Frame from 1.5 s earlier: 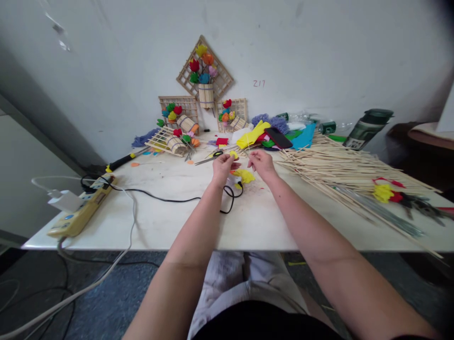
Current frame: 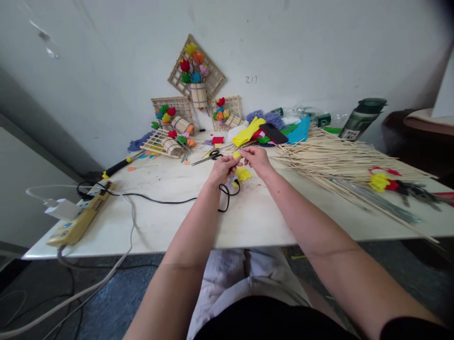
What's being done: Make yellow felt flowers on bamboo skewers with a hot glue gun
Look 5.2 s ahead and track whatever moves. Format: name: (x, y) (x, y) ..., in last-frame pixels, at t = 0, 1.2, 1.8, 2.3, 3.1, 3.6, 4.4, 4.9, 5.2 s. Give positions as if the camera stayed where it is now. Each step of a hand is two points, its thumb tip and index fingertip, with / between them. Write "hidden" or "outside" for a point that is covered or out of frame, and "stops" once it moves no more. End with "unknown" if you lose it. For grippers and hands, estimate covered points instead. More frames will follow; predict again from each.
small yellow felt flower: (237, 155) (239, 158) (228, 150) (222, 148) (223, 150) (224, 151) (232, 152) (239, 158) (239, 157)
short bamboo skewer: (239, 164) hidden (235, 157) (228, 162) (229, 164) (229, 164) (235, 161) hidden hidden
left hand: (241, 158)/(236, 163) (244, 161)/(240, 165) (233, 152)/(230, 158) (229, 150)/(226, 157) (226, 153)/(223, 155) (229, 154)/(225, 157) (236, 156)/(234, 159) (244, 161)/(241, 164) (244, 159)/(240, 163)
right hand: (239, 151)/(240, 153) (241, 154)/(243, 156) (240, 153)/(240, 158) (227, 165)/(230, 167) (234, 168)/(235, 168) (234, 168)/(236, 169) (238, 154)/(238, 160) (237, 155)/(240, 157) (239, 152)/(242, 154)

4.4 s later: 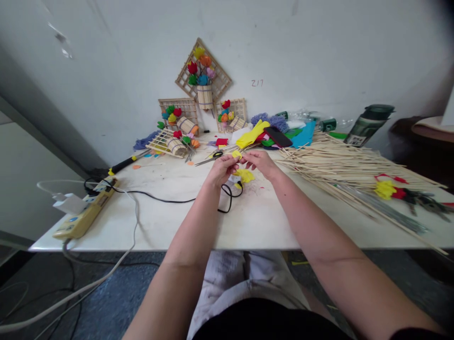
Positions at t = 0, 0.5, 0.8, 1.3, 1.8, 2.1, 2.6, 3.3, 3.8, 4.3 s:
left hand: (240, 158)/(238, 160) (248, 163)/(245, 166) (248, 161)/(244, 165) (249, 160)/(245, 164) (249, 160)/(245, 164) (250, 161)/(245, 165) (237, 153)/(234, 156) (238, 153)/(234, 156) (239, 154)/(237, 157) (248, 160)/(246, 162)

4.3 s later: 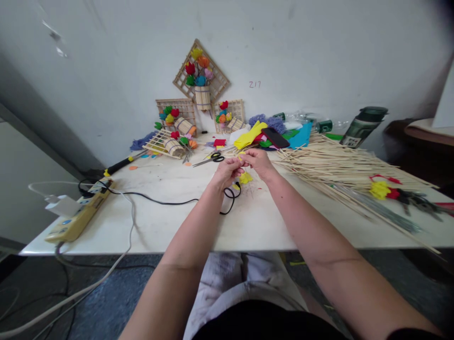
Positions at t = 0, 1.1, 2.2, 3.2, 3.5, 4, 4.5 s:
small yellow felt flower: (241, 157) (244, 156) (243, 158) (241, 153) (224, 147) (198, 144) (180, 150)
white hot glue gun: (233, 181) (233, 181) (233, 181) (233, 181) (233, 181) (222, 174) (221, 170)
short bamboo skewer: hidden hidden hidden (239, 165) (231, 157) (206, 154) (189, 158)
left hand: (245, 161)/(243, 163) (248, 162)/(245, 163) (250, 160)/(246, 164) (245, 156)/(242, 161) (230, 150)/(227, 156) (204, 145)/(201, 150) (186, 148)/(184, 153)
right hand: (240, 155)/(243, 161) (242, 150)/(246, 156) (246, 153)/(245, 158) (250, 152)/(245, 153) (245, 155)/(243, 154) (223, 177)/(227, 170) (225, 174)/(227, 169)

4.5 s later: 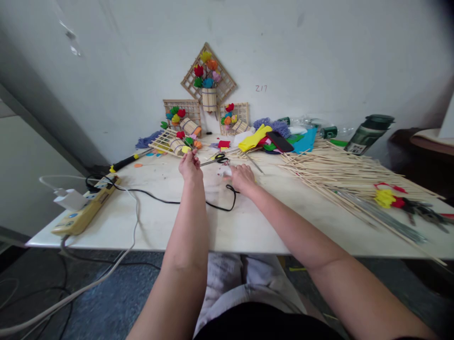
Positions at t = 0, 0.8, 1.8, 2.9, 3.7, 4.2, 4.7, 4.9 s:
small yellow felt flower: (186, 149) (221, 151) (226, 152) (226, 152) (225, 152) (224, 151) (234, 154) (224, 149)
white hot glue gun: (226, 171) (252, 148) (254, 149) (251, 149) (250, 150) (254, 147) (259, 146) (253, 149)
short bamboo skewer: (194, 158) (227, 166) (231, 173) (231, 173) (231, 174) (230, 173) (236, 171) (229, 169)
left hand: (192, 148)/(190, 153) (224, 152)/(221, 158) (230, 156)/(227, 161) (231, 157)/(228, 161) (230, 157)/(227, 161) (228, 157)/(225, 160) (236, 159)/(234, 162) (228, 154)/(225, 158)
right hand: (229, 175)/(231, 170) (242, 160)/(245, 160) (249, 152)/(248, 163) (246, 155)/(248, 166) (245, 155)/(248, 166) (246, 156)/(250, 161) (243, 158)/(249, 154) (243, 159)/(247, 157)

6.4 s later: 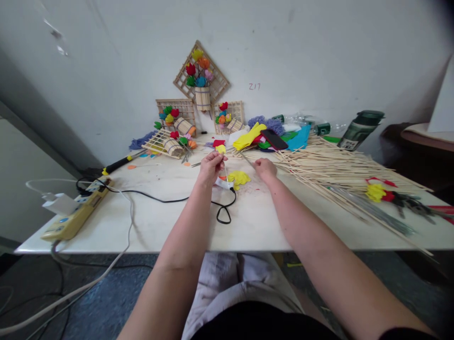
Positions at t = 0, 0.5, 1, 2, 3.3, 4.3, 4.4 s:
small yellow felt flower: (221, 149) (229, 153) (229, 153) (228, 150) (246, 158) stops
short bamboo skewer: (225, 169) (230, 172) (231, 172) (232, 170) (241, 184) stops
thin bamboo skewer: (249, 161) (249, 161) (247, 161) (240, 159) (246, 182) stops
left hand: (225, 154)/(222, 158) (232, 158)/(229, 161) (232, 157)/(229, 161) (231, 154)/(229, 158) (247, 164)/(246, 165) stops
right hand: (254, 163)/(255, 163) (250, 162)/(254, 165) (252, 162)/(255, 164) (240, 160)/(243, 163) (251, 149)/(248, 151) stops

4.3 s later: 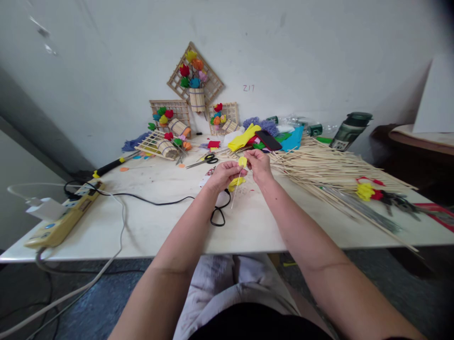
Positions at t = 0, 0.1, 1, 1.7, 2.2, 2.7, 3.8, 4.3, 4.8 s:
small yellow felt flower: (243, 161) (242, 161) (219, 151) (213, 150) (212, 149) (213, 150) (216, 151) (217, 149) (198, 143)
short bamboo skewer: (236, 187) (236, 186) (224, 165) (220, 166) (220, 166) (222, 169) (222, 167) (222, 166) (207, 159)
left hand: (243, 167)/(241, 169) (242, 166)/(241, 168) (223, 154)/(220, 158) (217, 154)/(214, 157) (216, 154)/(215, 155) (217, 153)/(215, 156) (221, 154)/(218, 157) (222, 154)/(219, 155) (204, 147)/(202, 148)
right hand: (243, 150)/(246, 155) (243, 150)/(244, 153) (227, 170)/(230, 174) (226, 175)/(228, 177) (225, 176)/(228, 178) (224, 171)/(225, 179) (222, 176)/(225, 181) (223, 175)/(226, 181) (226, 170)/(223, 175)

